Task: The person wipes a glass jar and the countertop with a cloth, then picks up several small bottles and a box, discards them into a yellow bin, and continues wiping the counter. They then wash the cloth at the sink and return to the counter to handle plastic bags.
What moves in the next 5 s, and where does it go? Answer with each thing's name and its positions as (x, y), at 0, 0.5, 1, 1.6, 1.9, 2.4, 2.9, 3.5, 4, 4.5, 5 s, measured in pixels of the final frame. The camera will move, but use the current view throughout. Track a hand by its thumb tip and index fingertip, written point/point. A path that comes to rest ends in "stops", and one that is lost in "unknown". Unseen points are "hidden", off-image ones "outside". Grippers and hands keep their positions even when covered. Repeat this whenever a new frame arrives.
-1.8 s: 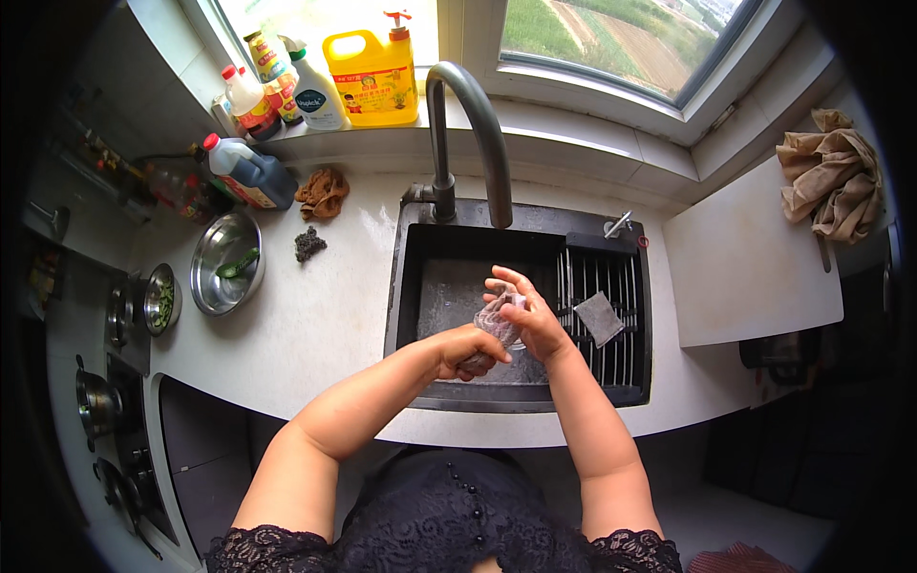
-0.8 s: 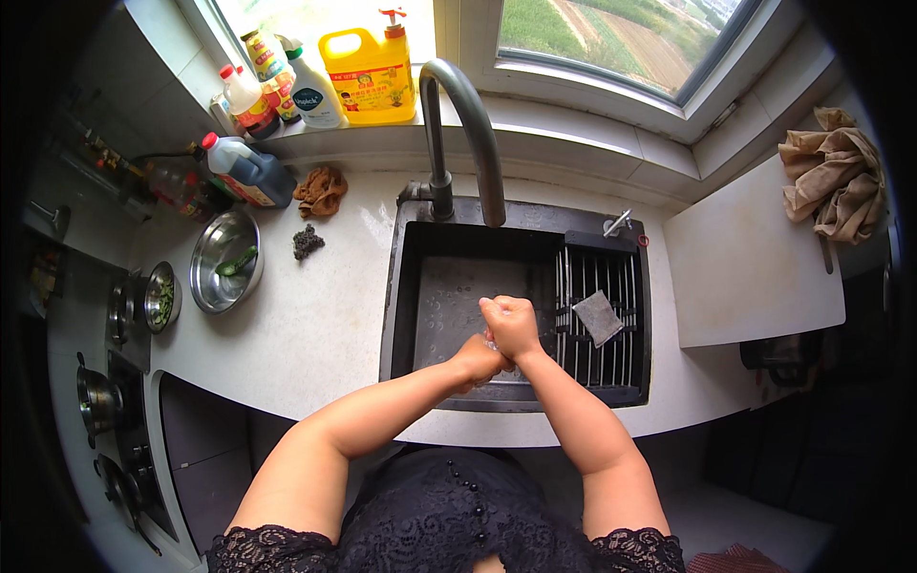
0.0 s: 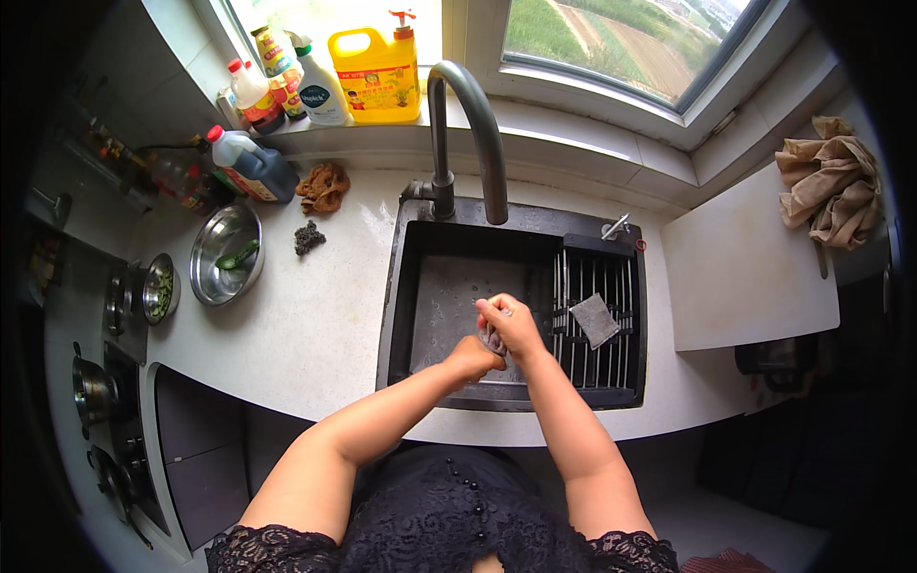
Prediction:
pink and grey cloth: (493, 340) (462, 316) (501, 343) (355, 405) (284, 476) outside outside outside outside outside outside
left hand: (503, 365)/(494, 356) (421, 292)/(452, 304) (447, 317)/(460, 325) (337, 404)/(344, 375) (267, 494)/(234, 469) outside outside outside unknown
right hand: (481, 306)/(484, 313) (502, 332)/(498, 318) (509, 323)/(499, 312) (336, 386)/(314, 375) (249, 507)/(229, 484) outside outside outside outside unknown

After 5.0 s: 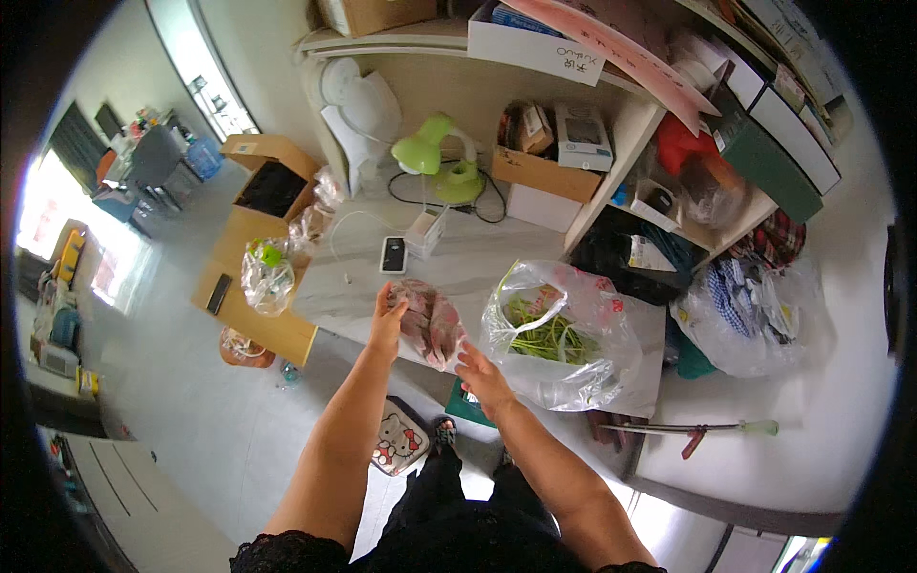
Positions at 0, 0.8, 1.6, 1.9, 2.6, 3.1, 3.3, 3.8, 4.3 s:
clear plastic bag of green stems: (559, 337) (580, 319) (573, 335) (586, 344) (560, 330) (553, 363) (574, 377) (644, 487) outside
left hand: (402, 302)/(392, 287) (535, 251)/(533, 245) (486, 374)/(470, 277) (515, 340)/(499, 285) (544, 303)/(549, 304) (533, 321)/(544, 320) (551, 331)/(562, 332) (649, 479)/(655, 473) (667, 560)/(662, 569)
right hand: (455, 372)/(460, 352) (654, 350)/(655, 353) (660, 325)/(663, 319) (703, 327)/(679, 318) (589, 331)/(588, 322) (597, 406)/(585, 364) (639, 409)/(633, 388) (648, 503)/(664, 496) outside

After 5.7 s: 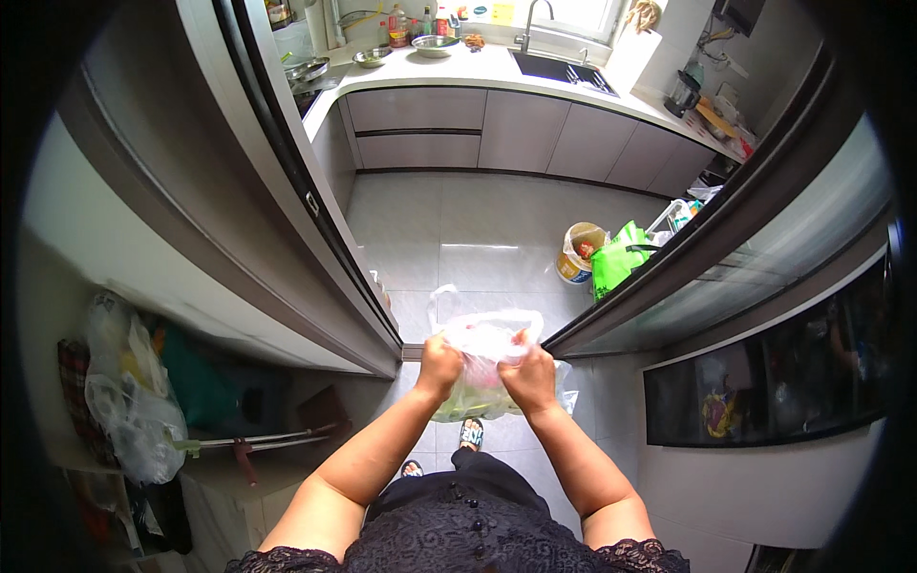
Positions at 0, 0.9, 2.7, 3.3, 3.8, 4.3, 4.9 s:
clear plastic bag of green stems: (484, 365) (490, 354) (504, 253) (534, 206) (560, 147) (570, 152) (567, 160)
left hand: (466, 341)/(479, 329) (487, 325)/(495, 317) (534, 226)/(530, 176) (546, 180)/(540, 186) (564, 134)/(563, 139) (559, 124)/(555, 130) (576, 148)/(570, 149)
right hand: (504, 359)/(509, 341) (521, 333)/(508, 322) (532, 199)/(518, 210) (551, 180)/(549, 173) (575, 136)/(580, 120) (596, 146)/(595, 146) (565, 165)/(570, 165)

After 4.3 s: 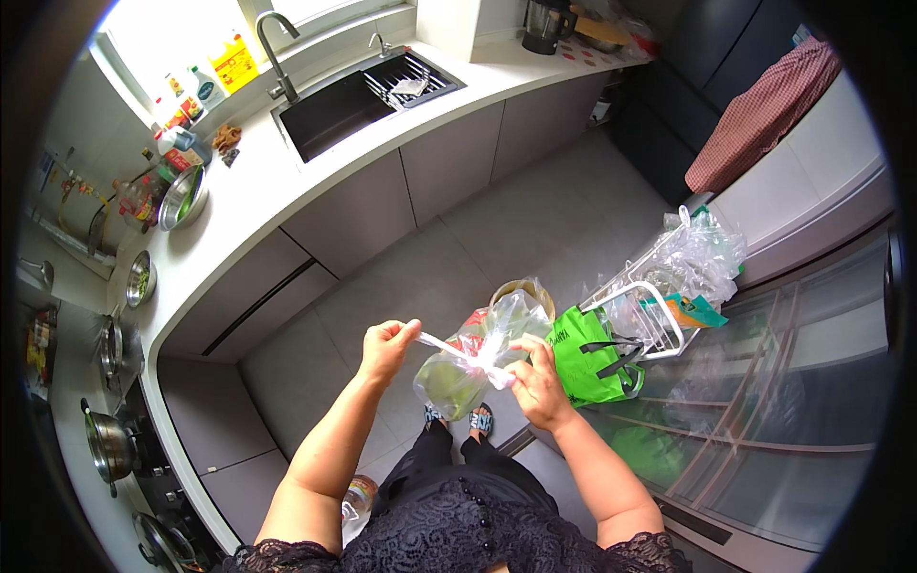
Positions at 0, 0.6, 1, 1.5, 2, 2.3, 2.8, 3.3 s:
clear plastic bag of green stems: (466, 367) (462, 348) (474, 350) (524, 314) (521, 315) (520, 317) (520, 317) hidden
left hand: (418, 322)/(418, 335) (475, 379)/(466, 380) (466, 363)/(453, 351) (523, 335)/(512, 326) (503, 330)/(494, 323) (510, 352)/(509, 345) (540, 537)/(543, 532) outside
right hand: (511, 378)/(509, 373) (465, 367)/(471, 352) (479, 354)/(485, 344) (529, 327)/(540, 321) (517, 346)/(525, 329) (499, 364)/(517, 346) (533, 534)/(561, 538) outside

